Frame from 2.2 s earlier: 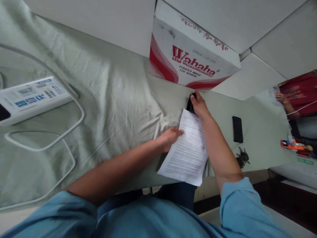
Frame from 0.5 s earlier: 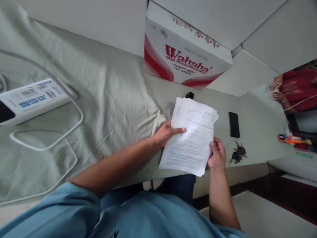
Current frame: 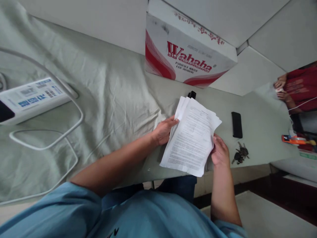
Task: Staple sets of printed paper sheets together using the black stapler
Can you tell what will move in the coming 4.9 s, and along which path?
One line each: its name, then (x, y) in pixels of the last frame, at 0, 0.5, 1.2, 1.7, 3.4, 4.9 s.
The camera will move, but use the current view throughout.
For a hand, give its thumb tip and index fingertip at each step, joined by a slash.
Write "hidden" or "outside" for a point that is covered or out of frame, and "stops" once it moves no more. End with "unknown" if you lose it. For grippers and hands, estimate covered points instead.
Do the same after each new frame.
stack of printed paper sheets: (191, 137) (199, 138) (195, 136) (195, 135) (190, 135) (191, 143)
left hand: (181, 122)/(183, 117) (181, 119)/(185, 116) (180, 116)/(187, 117) (180, 119)/(184, 116) (181, 120)/(185, 117) (183, 123)/(185, 126)
right hand: (213, 137)/(213, 134) (222, 138)/(223, 137) (213, 133)/(215, 130) (214, 132)/(214, 132) (215, 130)/(217, 126) (212, 129)/(210, 131)

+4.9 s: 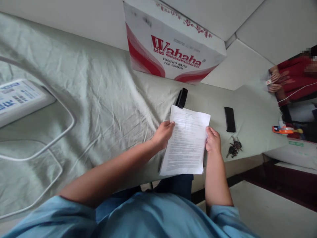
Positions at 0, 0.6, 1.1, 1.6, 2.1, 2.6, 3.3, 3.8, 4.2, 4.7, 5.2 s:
stack of printed paper sheets: (186, 141) (184, 140) (183, 143) (181, 147) (181, 139) (184, 140) (183, 136) stops
right hand: (206, 126)/(205, 128) (213, 116)/(214, 115) (177, 83)/(179, 83) (177, 84)/(179, 83) (226, 126)/(210, 118) (204, 127)/(204, 125) (204, 121)/(203, 120) (202, 120)/(202, 118) (201, 120)/(201, 118) (201, 119)/(201, 120) (207, 117)/(207, 118)

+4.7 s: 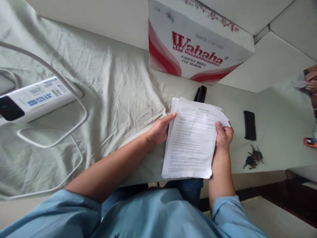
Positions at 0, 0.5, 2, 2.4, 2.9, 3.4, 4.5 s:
stack of printed paper sheets: (192, 139) (194, 138) (193, 140) (191, 141) (186, 146) (190, 150) (196, 141)
left hand: (178, 113)/(185, 119) (176, 112)/(183, 116) (180, 114)/(185, 121) (180, 114)/(185, 123) (182, 116)/(186, 125) (188, 126)/(187, 132) (189, 120)/(190, 121)
right hand: (216, 122)/(217, 123) (224, 121)/(224, 122) (218, 119)/(217, 122) (224, 110)/(219, 104) (186, 107)/(186, 114) (213, 117)/(212, 122) (209, 94)/(206, 96)

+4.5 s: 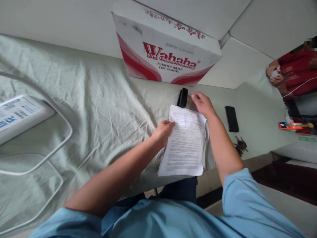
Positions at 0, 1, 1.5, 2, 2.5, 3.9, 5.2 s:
stack of printed paper sheets: (184, 141) (180, 149) (178, 153) (177, 135) (177, 129) (181, 130) (181, 127)
black stapler: (182, 98) (177, 101) (175, 95) stops
right hand: (191, 95)/(189, 97) (177, 95)/(179, 87) (192, 89)/(192, 87) (215, 126)/(203, 121) (196, 124)/(196, 122) (202, 121)/(201, 118) (206, 120)/(206, 123)

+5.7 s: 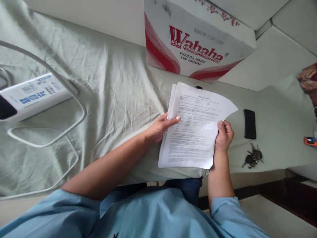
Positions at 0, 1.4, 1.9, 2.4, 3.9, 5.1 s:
stack of printed paper sheets: (193, 126) (192, 131) (191, 143) (185, 143) (181, 146) (182, 146)
left hand: (181, 117)/(185, 115) (181, 119)/(185, 121) (181, 117)/(185, 117) (184, 121)/(186, 121) (184, 118)/(186, 124) (184, 120)/(188, 124)
right hand: (220, 121)/(218, 124) (216, 121)/(213, 118) (216, 129)/(211, 127) (212, 104)/(208, 96) (193, 104)/(187, 105) (191, 102)/(190, 106)

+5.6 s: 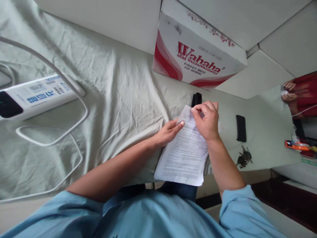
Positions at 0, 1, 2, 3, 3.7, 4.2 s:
stack of printed paper sheets: (184, 147) (192, 151) (201, 147) (198, 151) (199, 151) (191, 153)
black stapler: (197, 99) (197, 99) (197, 99) (192, 107) (191, 105) (193, 103)
left hand: (187, 122)/(190, 127) (188, 133)/(185, 135) (195, 132)/(194, 135) (192, 135)/(190, 139) (192, 135)/(191, 137) (183, 139)/(179, 144)
right hand: (193, 108)/(192, 113) (201, 118)/(202, 123) (202, 114)/(203, 119) (188, 98)/(191, 92) (190, 98)/(192, 92) (199, 88)/(198, 87)

